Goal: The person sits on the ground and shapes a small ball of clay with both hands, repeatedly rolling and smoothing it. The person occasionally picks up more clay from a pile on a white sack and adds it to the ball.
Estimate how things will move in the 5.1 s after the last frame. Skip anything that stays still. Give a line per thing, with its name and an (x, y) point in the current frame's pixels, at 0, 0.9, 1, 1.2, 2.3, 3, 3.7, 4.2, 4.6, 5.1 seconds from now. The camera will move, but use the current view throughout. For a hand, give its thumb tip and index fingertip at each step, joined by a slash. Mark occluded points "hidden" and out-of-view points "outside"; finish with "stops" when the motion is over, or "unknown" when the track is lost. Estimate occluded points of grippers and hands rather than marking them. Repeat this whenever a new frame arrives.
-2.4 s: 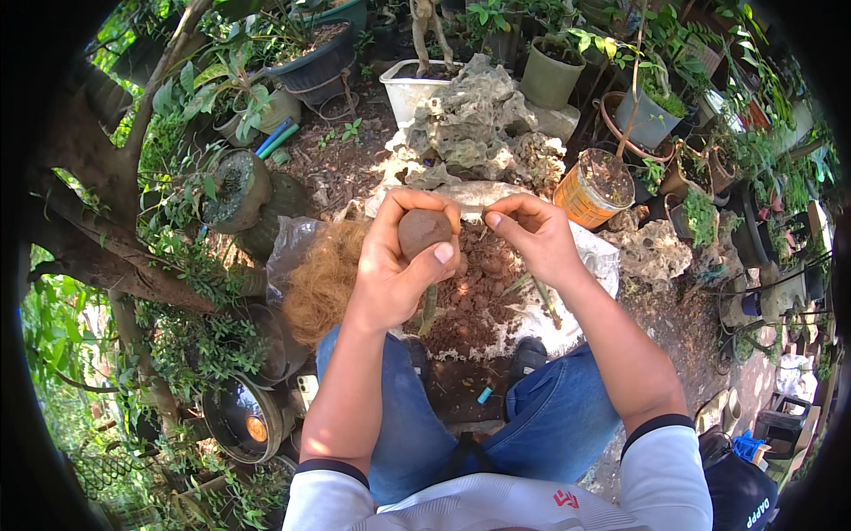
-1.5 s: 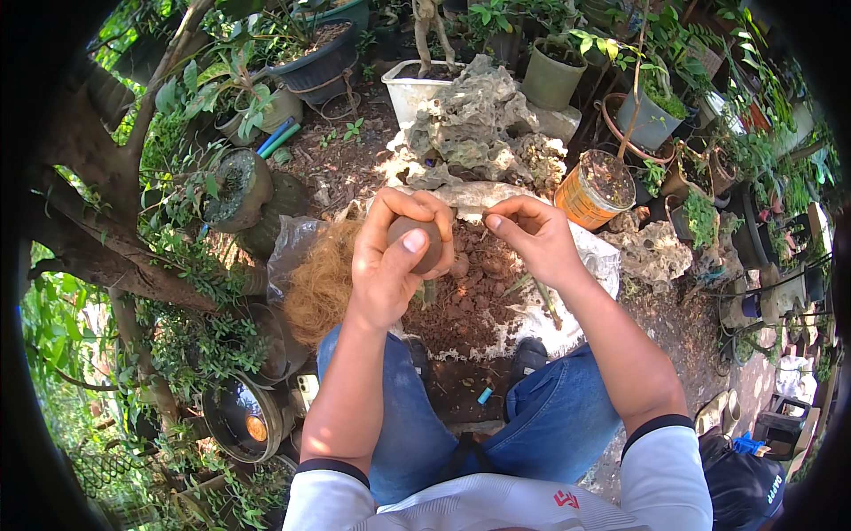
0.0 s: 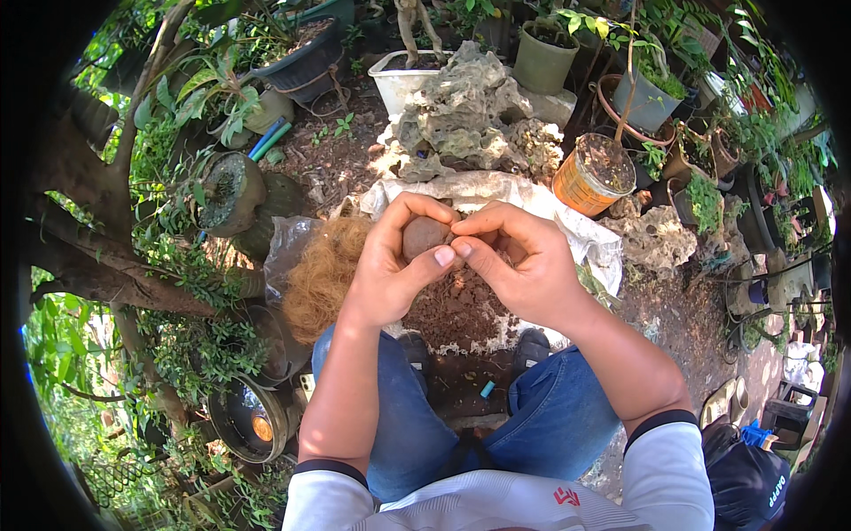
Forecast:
clay ball with leafy stem cutting: (425, 239) (425, 253) (425, 253) (425, 253) (413, 253) (416, 263) (409, 256) (405, 235) (444, 228) (428, 221)
left hand: (450, 245)/(443, 216) (438, 262)/(445, 231) (438, 263)/(446, 234) (439, 262)/(444, 230) (434, 264)/(430, 236) (418, 251)/(426, 238) (438, 275)/(423, 236) (431, 251)/(419, 205) (456, 248)/(452, 198) (433, 233)/(432, 183)
right hand: (463, 248)/(460, 231) (464, 271)/(459, 251) (465, 273)/(459, 253) (465, 271)/(459, 250) (460, 278)/(445, 252) (455, 283)/(442, 256) unknown

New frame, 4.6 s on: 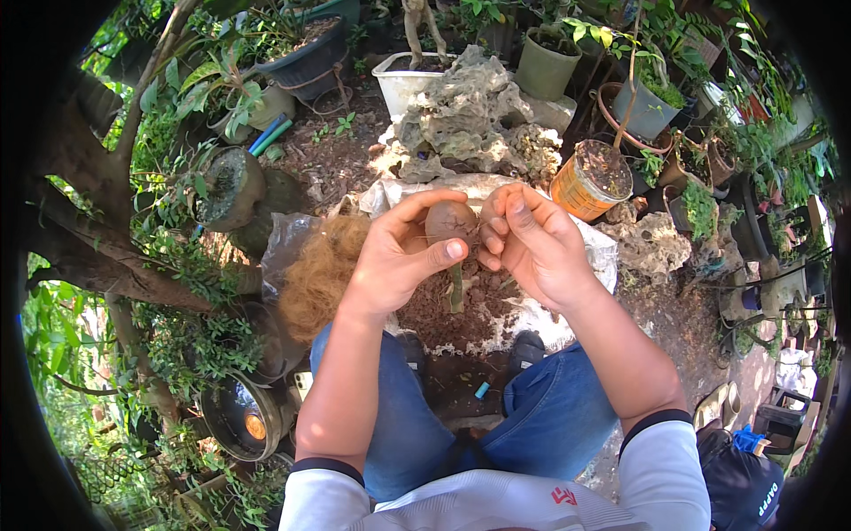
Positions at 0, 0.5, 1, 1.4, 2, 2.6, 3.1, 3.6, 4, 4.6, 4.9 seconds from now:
clay ball with leafy stem cutting: (451, 226) (435, 219) (421, 220) (435, 225) (433, 228) (418, 230) (417, 249) (414, 247) (411, 255) (420, 244) (440, 245)
left hand: (463, 245)/(458, 197) (441, 230)/(439, 182) (426, 230)/(435, 185) (438, 233)/(450, 186) (441, 239)/(447, 194) (435, 235)/(435, 201) (419, 221)/(431, 232) (387, 215)/(424, 213) (403, 227)/(433, 229) (390, 230)/(444, 225) (423, 211)/(462, 226)
right hand: (521, 195)/(493, 213) (556, 162)/(540, 176) (506, 193)/(490, 193) (506, 187)/(488, 188) (495, 201)/(483, 194) (494, 200)/(483, 195) (494, 201)/(483, 195) (493, 202)/(482, 197) (491, 205)/(480, 198) (477, 238)/(470, 215) (461, 264)/(463, 246)

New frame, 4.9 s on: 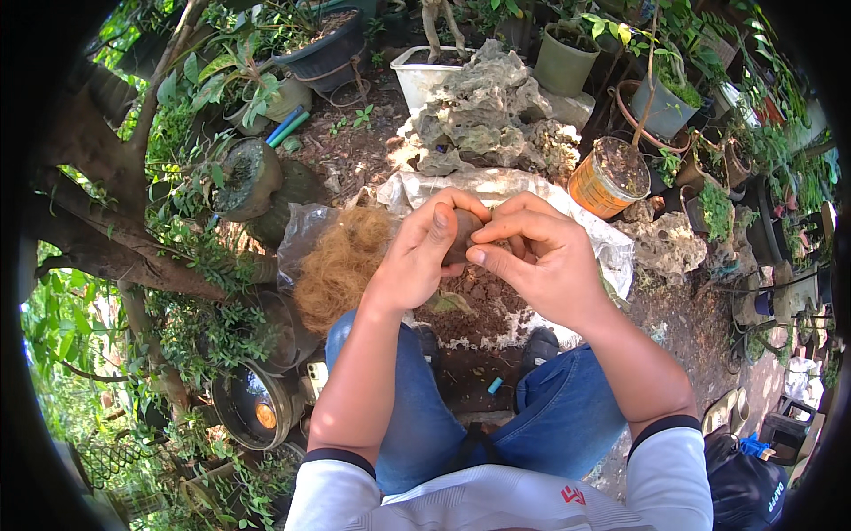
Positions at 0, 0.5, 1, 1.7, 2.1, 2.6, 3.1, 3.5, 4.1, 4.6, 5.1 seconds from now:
clay ball with leafy stem cutting: (460, 236) (487, 252) (480, 243) (470, 241) (487, 247) (473, 246) (478, 233) (497, 234) (497, 237) (497, 239) (491, 240)
left hand: (444, 201)/(483, 218) (456, 205)/(513, 243) (440, 185)/(500, 240) (427, 179)/(489, 225) (454, 181)/(509, 231) (442, 182)/(493, 230) (423, 181)/(499, 213) (449, 191)/(510, 211) (431, 197)/(513, 215) (432, 202)/(516, 221) (441, 190)/(510, 220)
right hand: (481, 256)/(483, 238) (479, 269)/(467, 201) (478, 263)/(468, 198) (490, 241)/(485, 214) (512, 221)/(516, 215) (577, 147)/(563, 144) (517, 222)/(487, 169) (490, 245)/(477, 188) (501, 234)/(479, 194) (500, 227)/(481, 196) (501, 226)/(481, 193)

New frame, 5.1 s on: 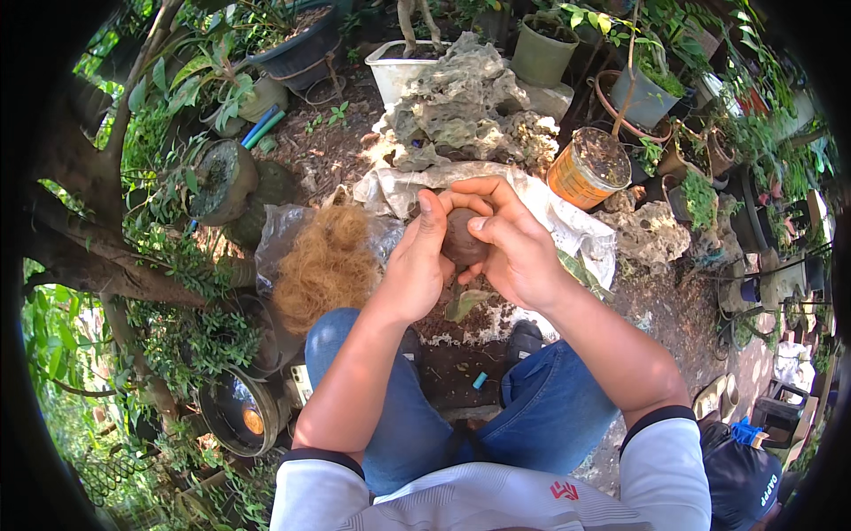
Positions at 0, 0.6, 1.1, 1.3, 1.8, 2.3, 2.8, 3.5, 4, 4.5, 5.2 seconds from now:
clay ball with leafy stem cutting: (465, 236) (463, 235) (478, 234) (478, 229) (486, 244) (486, 245) (491, 227) (436, 235) (347, 256) (364, 270) (385, 257)
left hand: (412, 186)/(485, 215) (402, 185)/(487, 208) (384, 191)/(497, 198) (378, 190)/(494, 187) (398, 200)/(498, 188) (392, 199)/(503, 198) (398, 180)/(510, 197) (431, 180)/(451, 163) (319, 227)/(355, 224) (339, 255)/(363, 244) (360, 239)/(378, 227)
right hand: (476, 222)/(455, 188) (474, 217)/(454, 186) (480, 211)/(458, 189) (483, 202)/(463, 181) (480, 211)/(476, 190) (476, 216)/(484, 189) (477, 220)/(493, 181) (488, 168)/(487, 164) (470, 212)/(480, 207) (497, 229)/(511, 226) (504, 259)/(508, 256)

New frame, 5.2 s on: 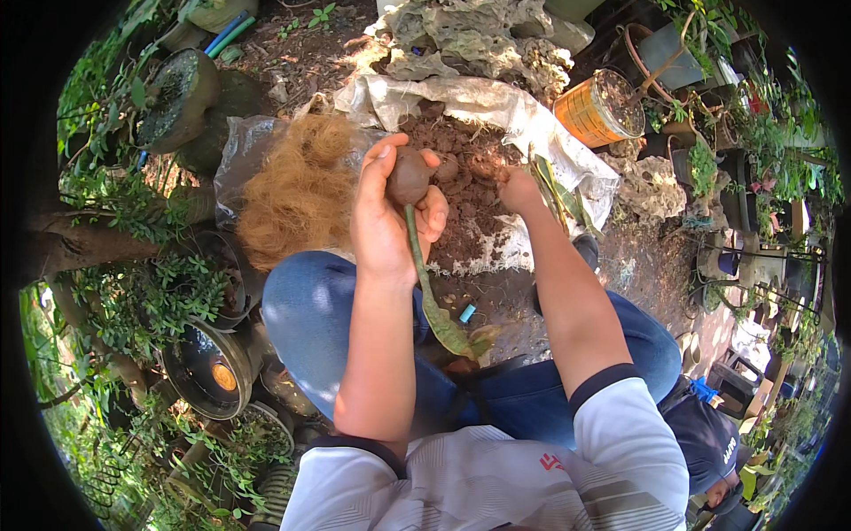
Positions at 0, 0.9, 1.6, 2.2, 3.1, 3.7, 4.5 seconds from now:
clay ball with leafy stem cutting: (407, 177) (391, 202) (400, 201) (403, 202) (405, 202) (403, 201) (414, 197)
left hand: (377, 150)/(398, 136) (338, 177)/(389, 177) (357, 172)/(397, 176) (367, 175)/(402, 179) (392, 179)/(400, 177) (363, 171)/(400, 177) (378, 166)/(415, 173)
right hand: (501, 186)/(505, 183) (449, 223)/(453, 209) (451, 224)/(458, 208) (451, 220)/(462, 203) (453, 229)/(458, 217) (454, 231)/(463, 223) (462, 240)/(468, 233)

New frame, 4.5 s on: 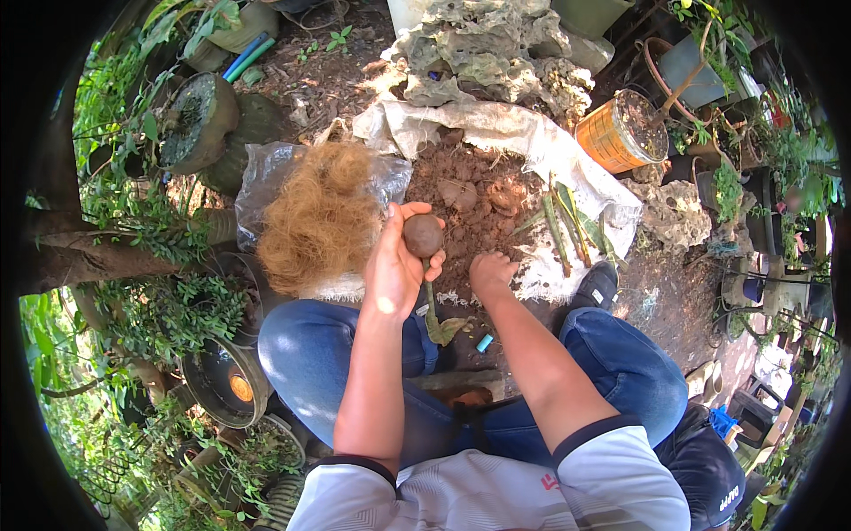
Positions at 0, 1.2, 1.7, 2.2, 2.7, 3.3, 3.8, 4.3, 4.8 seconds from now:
clay ball with leafy stem cutting: (423, 235) (414, 217) (439, 212) (472, 153) (494, 91) (437, 102) (435, 114) (435, 121) (521, 150)
small lump of clay: hidden hidden (494, 75) (559, 103) (580, 102) (580, 135) (621, 193) (619, 230) (597, 214)
left hand: (386, 204)/(425, 210) (353, 194)/(414, 173) (402, 199)/(418, 158) (475, 156)/(447, 80) (496, 86)/(481, 39) (434, 97)/(431, 73) (425, 110)/(427, 89) (422, 110)/(430, 83) (521, 151)/(521, 114)
right hand: (482, 269)/(488, 261) (478, 167)/(490, 152) (517, 87)/(489, 83) (567, 110)/(542, 72) (580, 114)/(574, 82) (579, 148)/(570, 118) (612, 206)/(615, 175) (609, 244)/(617, 207) (596, 232)/(598, 201)

